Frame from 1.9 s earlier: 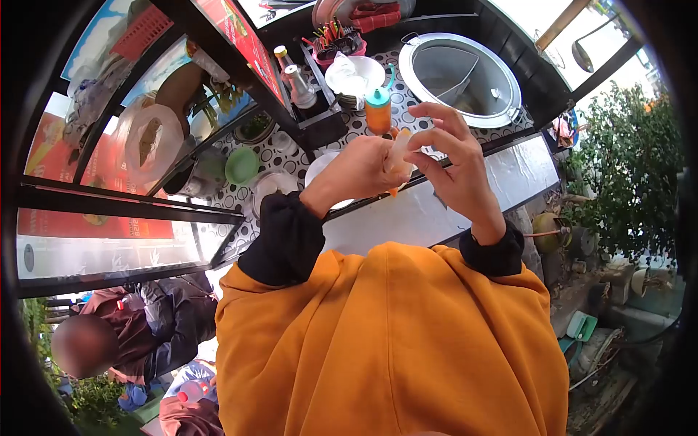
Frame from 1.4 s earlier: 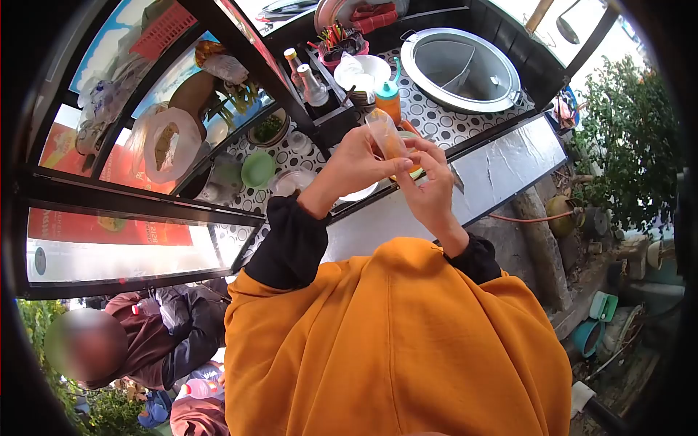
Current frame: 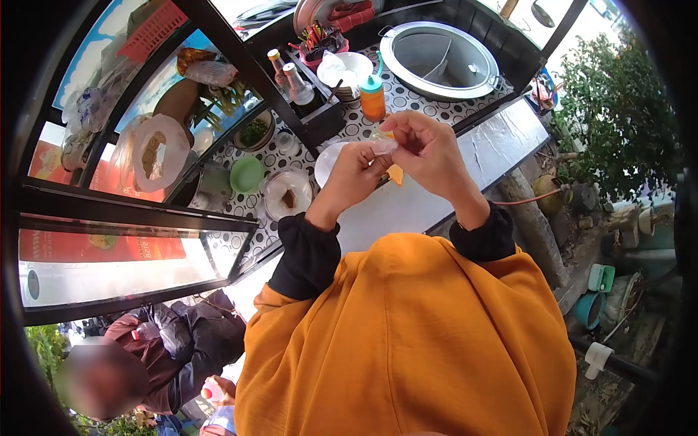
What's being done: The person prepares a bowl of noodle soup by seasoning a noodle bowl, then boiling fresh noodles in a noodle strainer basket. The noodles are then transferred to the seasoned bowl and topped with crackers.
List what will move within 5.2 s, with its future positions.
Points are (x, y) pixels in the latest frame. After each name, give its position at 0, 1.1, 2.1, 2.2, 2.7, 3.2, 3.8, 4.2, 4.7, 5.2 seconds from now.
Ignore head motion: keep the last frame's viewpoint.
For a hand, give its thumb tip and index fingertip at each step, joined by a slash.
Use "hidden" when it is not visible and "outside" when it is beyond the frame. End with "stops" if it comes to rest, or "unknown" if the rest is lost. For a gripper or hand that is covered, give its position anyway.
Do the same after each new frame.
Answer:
small clear bag of orange chili sauce: (392, 163) (326, 201) (302, 197) (305, 202) (370, 198) (361, 171) (365, 172) (379, 179) (385, 172) (418, 148)
left hand: (398, 163)/(392, 160) (323, 172)/(340, 178) (289, 167)/(257, 117) (299, 150)/(290, 143) (361, 174)/(400, 166) (355, 160)/(356, 152) (367, 183)/(356, 152) (367, 189)/(376, 165) (371, 174)/(373, 167) (404, 143)/(405, 139)
right hand: (392, 149)/(385, 137) (288, 154)/(324, 161) (290, 139)/(278, 152) (289, 132)/(267, 147) (366, 96)/(349, 107) (375, 148)/(377, 153) (371, 188)/(369, 179) (376, 187)/(379, 175) (382, 176)/(387, 172) (419, 154)/(424, 146)

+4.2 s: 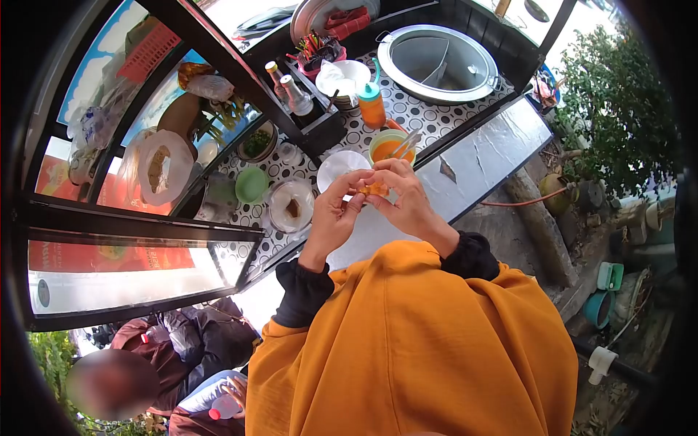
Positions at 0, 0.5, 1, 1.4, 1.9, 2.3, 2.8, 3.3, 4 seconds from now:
small clear bag of orange chili sauce: (373, 189) (379, 182) (410, 160) (448, 117) (434, 111) (405, 116) (395, 85) (383, 51) (355, 75)
long clear bag of red sauce: (395, 125) (395, 125) (395, 125) (395, 125) (395, 125) (395, 125) (387, 120) (381, 62) (350, 76)
left hand: (363, 198)/(370, 175) (366, 184)/(367, 177) (399, 151)/(399, 147) (446, 100)/(452, 96) (464, 91)/(465, 83) (445, 103)/(426, 78) (384, 168)/(368, 154) (343, 193)/(327, 178) (309, 194)/(293, 180)
right hand: (371, 197)/(372, 185) (377, 185)/(382, 181) (413, 162)/(417, 154) (439, 118)/(433, 101) (440, 115)/(429, 99) (407, 120)/(416, 121) (391, 129)/(388, 115) (383, 62)/(384, 50) (343, 113)/(330, 93)

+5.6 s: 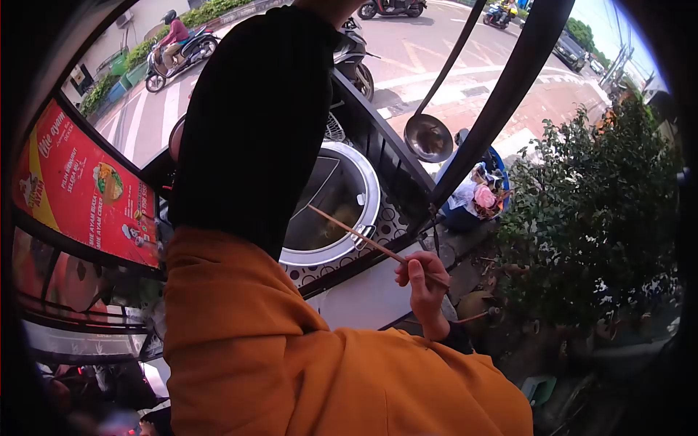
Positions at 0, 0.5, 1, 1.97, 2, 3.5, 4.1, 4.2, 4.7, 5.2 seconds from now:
wire noodle strainer with bamboo handle: hidden (281, 203) (307, 220) (301, 227) (301, 228) (292, 235) (310, 238) (309, 236) (309, 225) (306, 226)
long wooden chopstick: hidden (375, 211) (354, 197) hidden hidden (322, 222) (326, 207) (326, 205) (331, 189) (348, 197)
portion of noodles with greens: (340, 218) (340, 218) (340, 218) (332, 228) (332, 229) (321, 238) (333, 234) (333, 233) (329, 226) (326, 219)

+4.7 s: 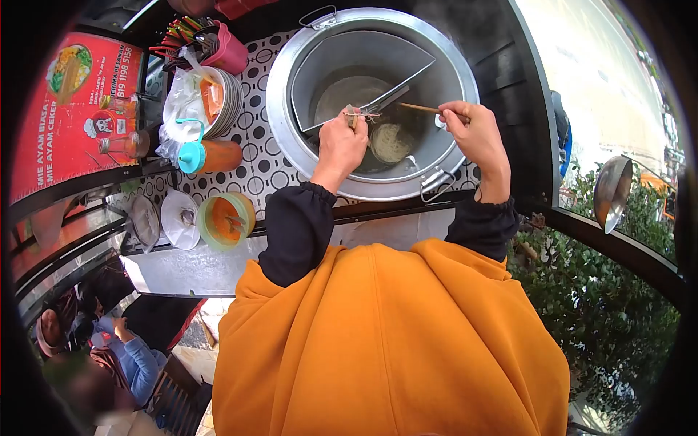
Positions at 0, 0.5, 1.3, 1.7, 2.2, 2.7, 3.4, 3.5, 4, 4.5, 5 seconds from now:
wire noodle strainer with bamboo handle: (363, 129) (365, 133) (358, 154) (331, 204) (286, 233) (293, 245) (268, 260) (269, 261) (264, 254) (262, 269) (163, 286)
long wooden chopstick: (428, 110) (453, 141) (464, 163) (470, 199) (445, 189) (461, 240) (450, 211) (418, 244) (378, 293) (406, 262) (281, 375)
portion of noodles with greens: (390, 142) (396, 134) (415, 156) (423, 158) (387, 165) (401, 185) (381, 197) (376, 197) (367, 183) (356, 184) (256, 216)
left hand: (360, 116)/(357, 114) (356, 147)/(371, 134) (314, 172)/(316, 163) (259, 261)/(257, 245) (223, 279)/(222, 265) (219, 275)/(221, 263) (204, 275)/(204, 268) (210, 274)/(209, 266) (225, 265)/(230, 252) (232, 276)/(234, 271) (137, 281)/(138, 271)
right hand: (447, 112)/(442, 112) (481, 165)/(474, 154) (493, 189)/(489, 181) (484, 211)/(480, 207) (470, 213)/(462, 207) (484, 266)/(477, 256) (464, 231)/(459, 221) (419, 253)/(423, 247) (388, 308)/(389, 303) (416, 290)/(417, 276) (275, 370)/(270, 359)

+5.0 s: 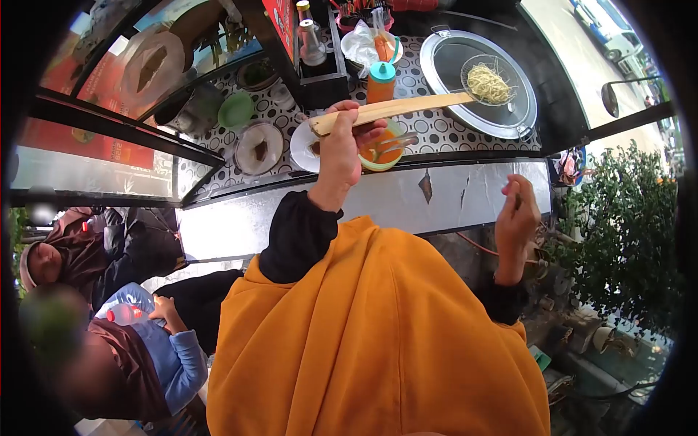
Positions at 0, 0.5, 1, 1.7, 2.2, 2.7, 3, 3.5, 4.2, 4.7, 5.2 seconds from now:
wire noodle strainer with bamboo handle: (412, 105) (262, 146) (228, 182) (245, 191) (248, 186) (249, 185) (253, 183) (256, 174) (364, 126) (530, 85) (505, 103)
long wooden chopstick: (517, 198) (413, 153) (457, 149) (338, 185) (356, 185) (362, 146) (368, 147) (373, 154) (451, 194) (549, 156) (549, 141)
portion of noodles with greens: (489, 83) (366, 83) (319, 115) (321, 148) stops
green bowl of orange chili sauce: (380, 147) (386, 147) (409, 136) stops
left hand: (351, 109)/(353, 104) (183, 189)/(187, 182) (182, 235)/(182, 230) (231, 266)/(229, 260) (223, 282)/(224, 283) (212, 288)/(213, 296) (222, 280)/(223, 281) (225, 266)/(226, 264) (247, 172)/(245, 162) (519, 99)/(524, 94) (488, 105)/(496, 113)
right hand: (516, 185)/(510, 176) (405, 156)/(404, 165) (450, 143)/(452, 143) (346, 195)/(348, 194) (374, 184)/(372, 191) (401, 145)/(388, 149) (415, 155)/(402, 157) (426, 173)/(412, 174) (488, 224)/(477, 219) (577, 180)/(567, 178) (570, 150)/(563, 152)

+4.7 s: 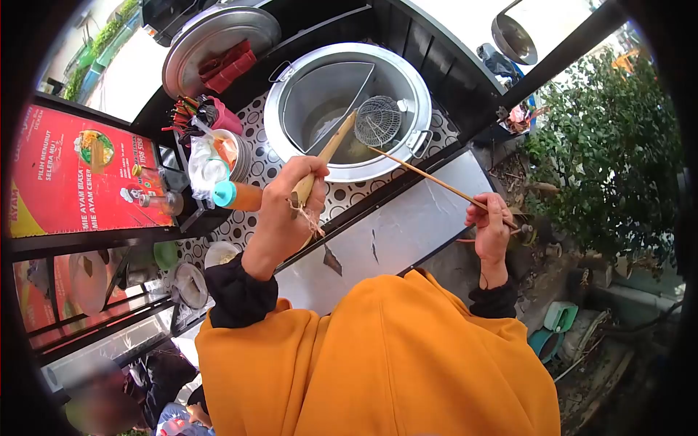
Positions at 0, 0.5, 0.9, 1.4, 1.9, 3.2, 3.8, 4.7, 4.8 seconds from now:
wire noodle strainer with bamboo handle: (333, 145) (374, 124) (356, 114) (344, 113) (348, 112) (344, 113) (341, 102) (366, 100) (366, 103)
long wooden chopstick: (440, 183) (442, 150) (413, 124) hidden hidden hidden (399, 122) (417, 126) (416, 126)
portion of noodles: hidden hidden (357, 130) (351, 162) (353, 148) (353, 148) (350, 133) hidden hidden
left hand: (321, 184)/(323, 173) (350, 146)/(364, 148) (344, 123)/(359, 115) (349, 113)/(358, 105) (356, 107)/(355, 101) (349, 111)/(351, 101) (346, 89)/(344, 88) (374, 98)/(381, 89) (370, 103)/(379, 96)
right hand: (494, 196)/(478, 198) (478, 145)/(468, 152) (427, 125)/(425, 127) (359, 158)/(363, 156) (370, 143)/(372, 143) (362, 147)/(364, 148) (421, 119)/(416, 119) (443, 128)/(436, 125) (444, 129)/(435, 126)

